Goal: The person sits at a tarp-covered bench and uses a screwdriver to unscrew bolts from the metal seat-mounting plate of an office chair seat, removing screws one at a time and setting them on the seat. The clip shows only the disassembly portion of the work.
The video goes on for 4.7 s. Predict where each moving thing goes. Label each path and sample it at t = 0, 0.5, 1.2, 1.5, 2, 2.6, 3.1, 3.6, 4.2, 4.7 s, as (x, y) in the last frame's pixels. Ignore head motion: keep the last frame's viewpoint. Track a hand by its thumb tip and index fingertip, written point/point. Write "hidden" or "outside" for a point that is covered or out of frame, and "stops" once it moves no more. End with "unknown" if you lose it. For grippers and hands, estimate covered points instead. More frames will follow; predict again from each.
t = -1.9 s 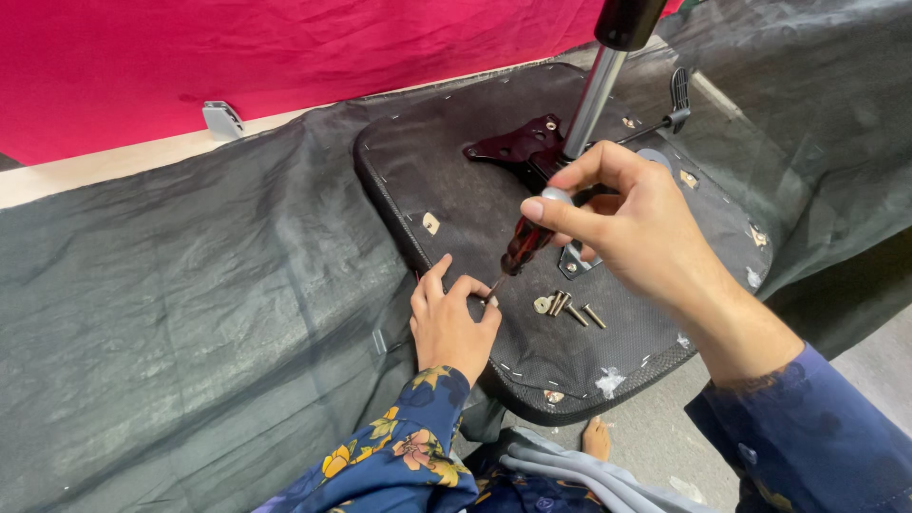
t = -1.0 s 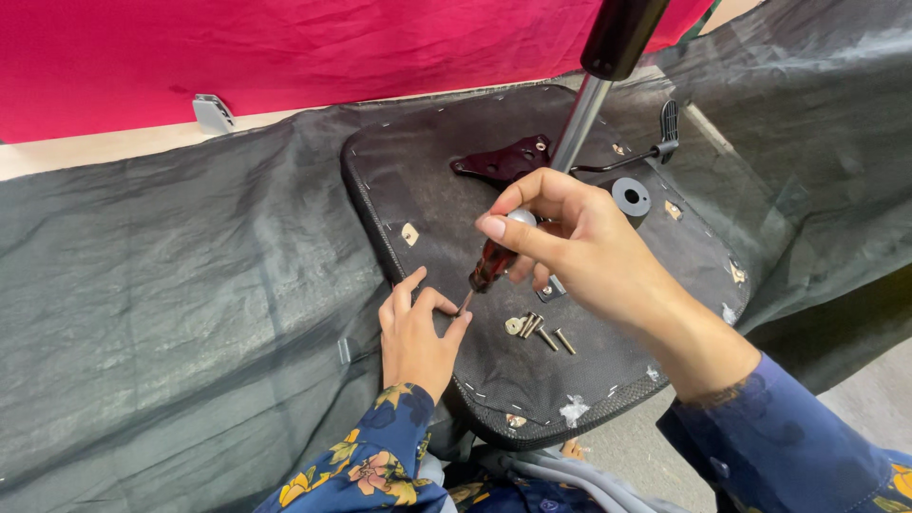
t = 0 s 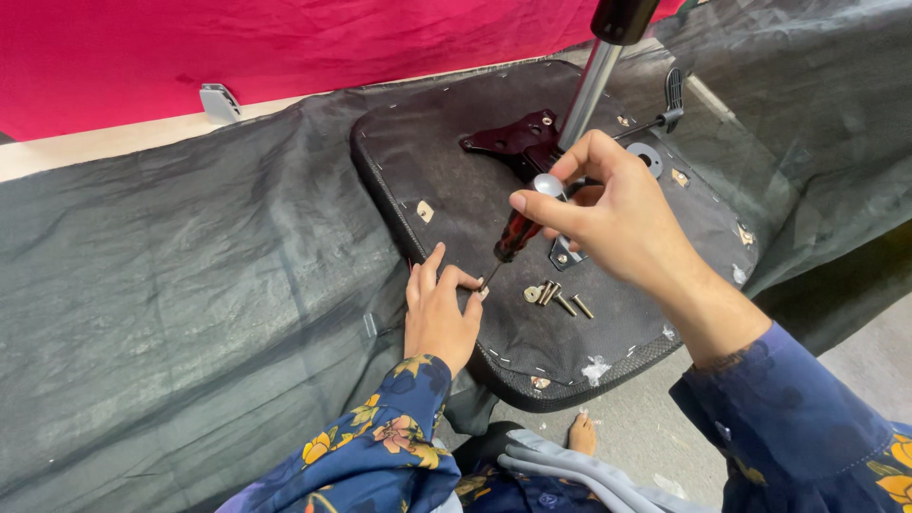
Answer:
red and black screwdriver: (516, 235) (589, 252) (609, 272) (609, 281) (601, 277) (570, 248) (539, 238) (517, 213) (498, 148) (488, 147)
silver bolt: (544, 292) (544, 292) (544, 292) (553, 287) (546, 298) (456, 215) hidden hidden (429, 202) (432, 205)
left hand: (481, 299)/(473, 288) (488, 294)/(467, 287) (515, 291)/(506, 261) (555, 291)/(556, 275) (546, 306)/(542, 288) (469, 216)/(460, 203) (419, 209)/(399, 191) (429, 215)/(411, 197) (434, 212)/(430, 206) (437, 211)/(434, 204)
right hand: (523, 202)/(557, 188) (619, 224)/(599, 230) (646, 289)/(621, 258) (649, 292)/(617, 266) (642, 286)/(606, 263) (601, 254)/(579, 238) (569, 237)/(549, 231) (544, 211)/(529, 207) (497, 150)/(517, 111) (485, 151)/(500, 116)

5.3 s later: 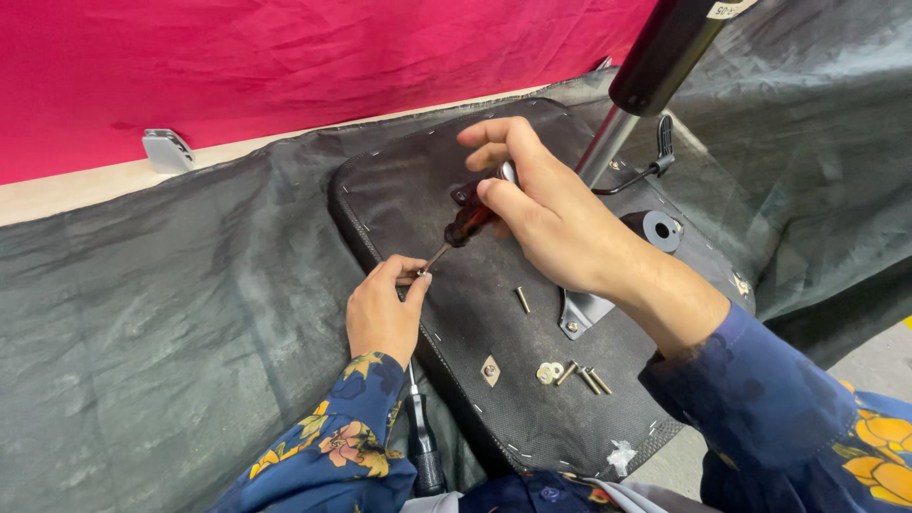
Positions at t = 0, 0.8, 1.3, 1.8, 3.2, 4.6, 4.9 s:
red and black screwdriver: (467, 221) (460, 206) (458, 212) (452, 221) (514, 238) (465, 224) (448, 212)
left hand: (426, 276)/(421, 270) (433, 276)/(420, 278) (445, 290)/(432, 277) (434, 290)/(427, 259) (427, 291)/(429, 253) (434, 285)/(412, 258) (430, 285)/(416, 259)
right hand: (481, 176)/(464, 140) (469, 147)/(455, 133) (473, 152)/(443, 128) (453, 169)/(446, 149) (544, 224)/(556, 195) (457, 175)/(483, 160) (473, 132)/(449, 137)

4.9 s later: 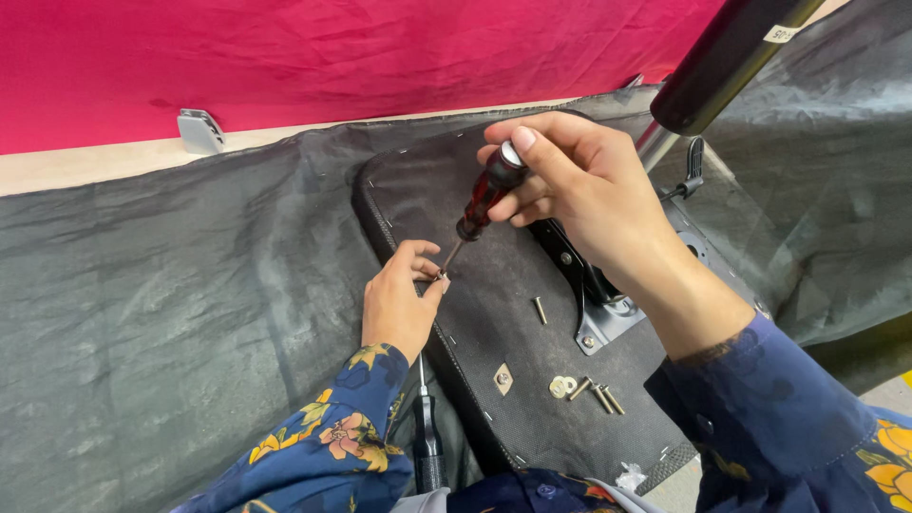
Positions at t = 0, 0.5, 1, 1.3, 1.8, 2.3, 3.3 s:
left hand: (444, 281)/(435, 253) (457, 294)/(443, 266) (462, 302)/(441, 270) (463, 301)/(439, 271) (463, 302)/(440, 276) stops
right hand: (516, 133)/(490, 135) (492, 155)/(526, 148) (495, 147)/(500, 140) (513, 140)/(488, 127) (504, 142)/(490, 127) (516, 150)/(505, 128) (515, 158)/(511, 144)

